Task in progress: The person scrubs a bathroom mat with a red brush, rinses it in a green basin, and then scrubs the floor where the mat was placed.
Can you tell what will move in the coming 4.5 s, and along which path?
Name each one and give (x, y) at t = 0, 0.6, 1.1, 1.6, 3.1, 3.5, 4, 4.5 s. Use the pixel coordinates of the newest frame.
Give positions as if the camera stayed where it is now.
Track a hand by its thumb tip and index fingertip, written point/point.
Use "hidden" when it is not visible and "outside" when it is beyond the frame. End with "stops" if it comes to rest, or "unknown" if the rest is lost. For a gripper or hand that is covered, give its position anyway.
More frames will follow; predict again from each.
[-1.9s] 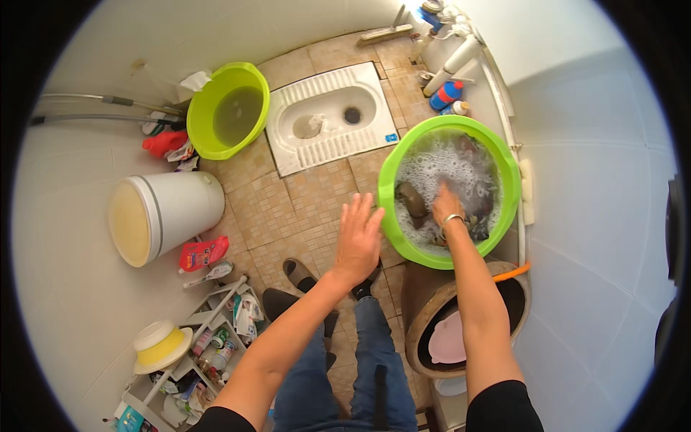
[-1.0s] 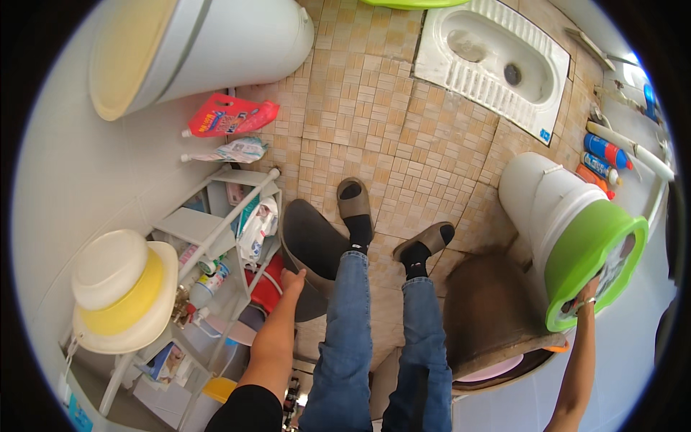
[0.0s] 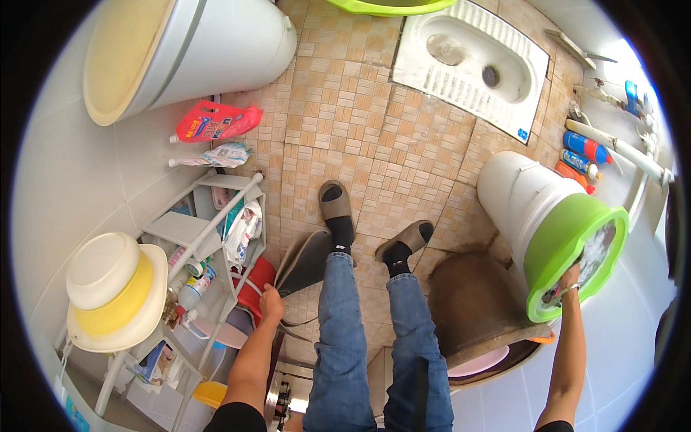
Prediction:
brown bathroom mat: (304, 266) (294, 288) (292, 228) (408, 108) (394, 122) (374, 116) (379, 133) (379, 133)
left hand: (277, 294)/(272, 287) (264, 322)/(260, 318) (253, 281)/(247, 272) (299, 198)/(295, 169) (300, 101)/(308, 93) (284, 91)/(290, 82) (247, 89)/(249, 84) (345, 180)/(342, 160)
right hand: (570, 256)/(569, 251) (545, 252)/(548, 254) (566, 251)/(578, 236) (565, 261)/(578, 243) (458, 210)/(479, 206) (400, 227)/(407, 220) (417, 257)/(426, 244) (456, 317)/(469, 305)

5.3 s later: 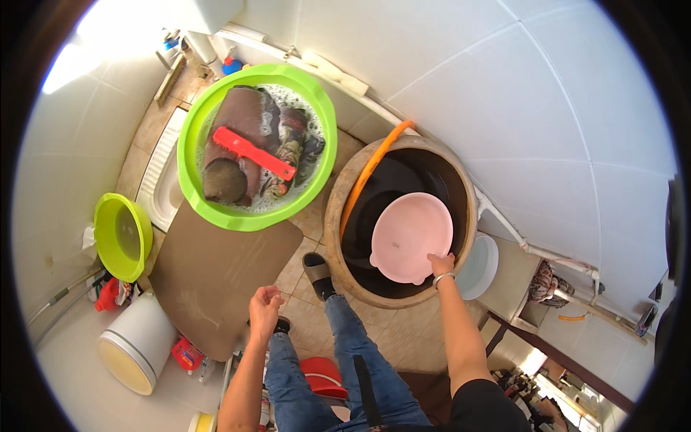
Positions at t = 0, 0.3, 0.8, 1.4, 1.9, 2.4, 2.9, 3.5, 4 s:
pink plastic basin: (411, 238) (394, 226) (406, 217) (393, 228) (355, 239) (228, 289) (238, 308) (232, 285) (225, 288)
red scrub brush: (254, 153) (254, 153) (254, 153) (254, 153) (254, 153) (247, 153) (236, 133) (256, 239) (254, 258)
left hand: (275, 296)/(273, 289) (280, 297)/(279, 290) (279, 302)/(277, 297) (326, 291)/(319, 281) (339, 297)/(325, 278) (252, 340)/(230, 323) (255, 343)/(242, 331) (245, 316)/(239, 308) (236, 319)/(228, 311)
right hand: (427, 253)/(444, 251) (418, 251)/(419, 251) (424, 239)/(442, 213) (403, 268)/(403, 255) (400, 276)/(394, 252) (271, 179)/(278, 147) (243, 156)/(241, 129) (258, 246)/(257, 232) (262, 253)/(248, 251)

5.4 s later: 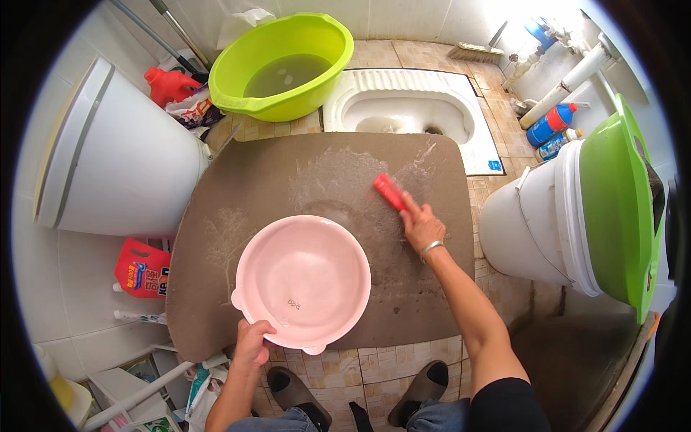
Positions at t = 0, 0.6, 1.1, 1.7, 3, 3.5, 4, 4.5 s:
pink plastic basin: (302, 282) (296, 288) (293, 293) (304, 284) (305, 289) (308, 289) (315, 287) (310, 284)
red scrub brush: (394, 198) (337, 181) (354, 165) (425, 185) (395, 230) (433, 166) (436, 197) (394, 274)
right hand: (397, 219)/(398, 197) (350, 197)/(357, 181) (374, 172)/(378, 164) (419, 212)/(424, 193) (411, 246)/(418, 224) (433, 181)/(437, 180) (429, 223)/(433, 205) (411, 300)/(408, 281)

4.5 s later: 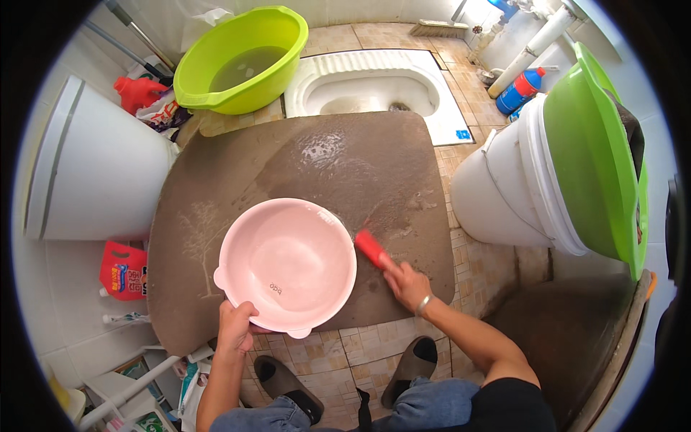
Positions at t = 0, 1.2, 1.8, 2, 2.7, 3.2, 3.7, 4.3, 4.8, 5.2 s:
pink plastic basin: (287, 266) (256, 270) (266, 274) (288, 279) (300, 270) (268, 257) (253, 259) (270, 257) (281, 265) (296, 271)
red scrub brush: (373, 251) (342, 319) (378, 309) (405, 258) (450, 234) (396, 233) (390, 258) (436, 211) (431, 277) (395, 315)
left hand: (254, 307)/(260, 295) (232, 311)/(235, 297) (237, 316)/(240, 301) (251, 319)/(256, 305) (260, 309)/(264, 296) (240, 304)/(241, 287) (232, 309)/(233, 291) (239, 310)/(238, 291) (243, 313)/(244, 295) (250, 308)/(253, 292)
right hand: (394, 275)/(388, 256) (378, 325)/(350, 318) (403, 318)/(391, 304) (411, 291)/(404, 274) (437, 263)/(445, 245) (406, 262)/(410, 240) (400, 278)/(401, 257) (428, 243)/(433, 223) (411, 304)/(427, 278) (391, 328)/(411, 307)

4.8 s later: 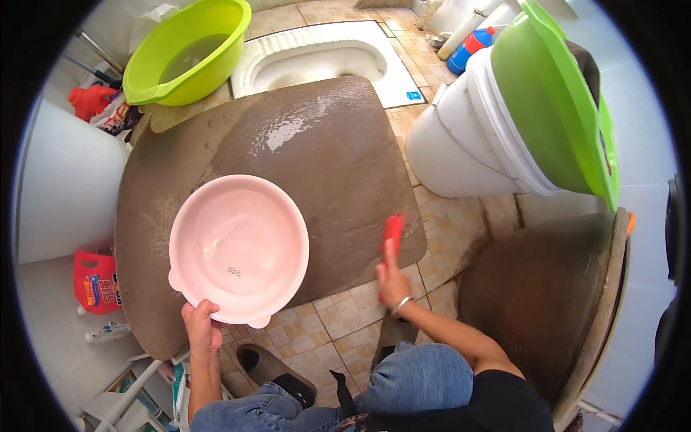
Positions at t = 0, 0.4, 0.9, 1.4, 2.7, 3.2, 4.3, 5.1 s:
pink plastic basin: (239, 249) (254, 252) (233, 245) (233, 248) (249, 249) (263, 254) (271, 255) (272, 258)
red scrub brush: (392, 239) (363, 283) (402, 271) (393, 265) (382, 261) (412, 225) (416, 222) (463, 246)
left hand: (211, 306)/(208, 287) (216, 299)/(216, 282) (202, 298)/(201, 282) (204, 300)/(202, 286) (212, 301)/(213, 287) (225, 302)/(227, 287) (232, 302)/(235, 290) (234, 305)/(238, 291)
right hand: (376, 269)/(388, 240) (362, 297)/(378, 273) (391, 285)/(395, 285) (377, 274)/(377, 276) (372, 258)/(377, 262) (404, 239)/(417, 223) (421, 234)/(433, 221) (457, 248)/(457, 249)

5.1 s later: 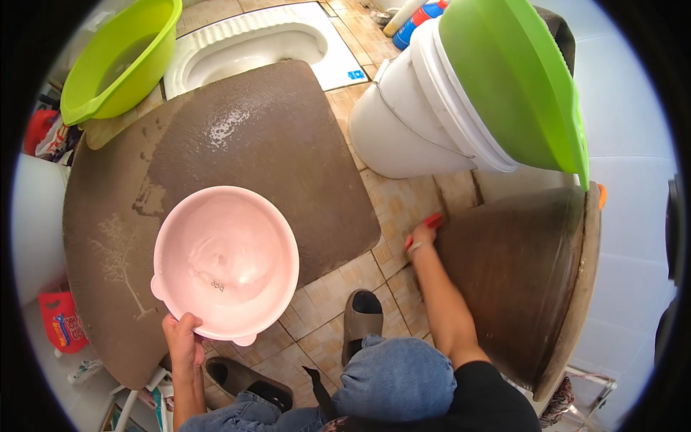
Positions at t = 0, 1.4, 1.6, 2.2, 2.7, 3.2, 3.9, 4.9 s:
pink plastic basin: (226, 262) (262, 263) (285, 244) (229, 233) (198, 254) (218, 248) (222, 253) (210, 261)
red scrub brush: (428, 226) (416, 251) (403, 262) (411, 224) (389, 201) (428, 196) (453, 183) (303, 167)
left hand: (196, 318)/(197, 302) (219, 302)/(224, 282) (238, 278)/(244, 254) (184, 291)/(186, 277) (168, 315)/(167, 301) (185, 304)/(183, 289) (188, 315)/(185, 296) (184, 317)/(185, 301)
right hand: (421, 229)/(422, 228) (409, 257)/(425, 253) (393, 273)/(411, 262) (408, 220)/(424, 214) (382, 215)/(399, 199) (424, 199)/(438, 194) (442, 178)/(447, 179) (311, 183)/(308, 161)

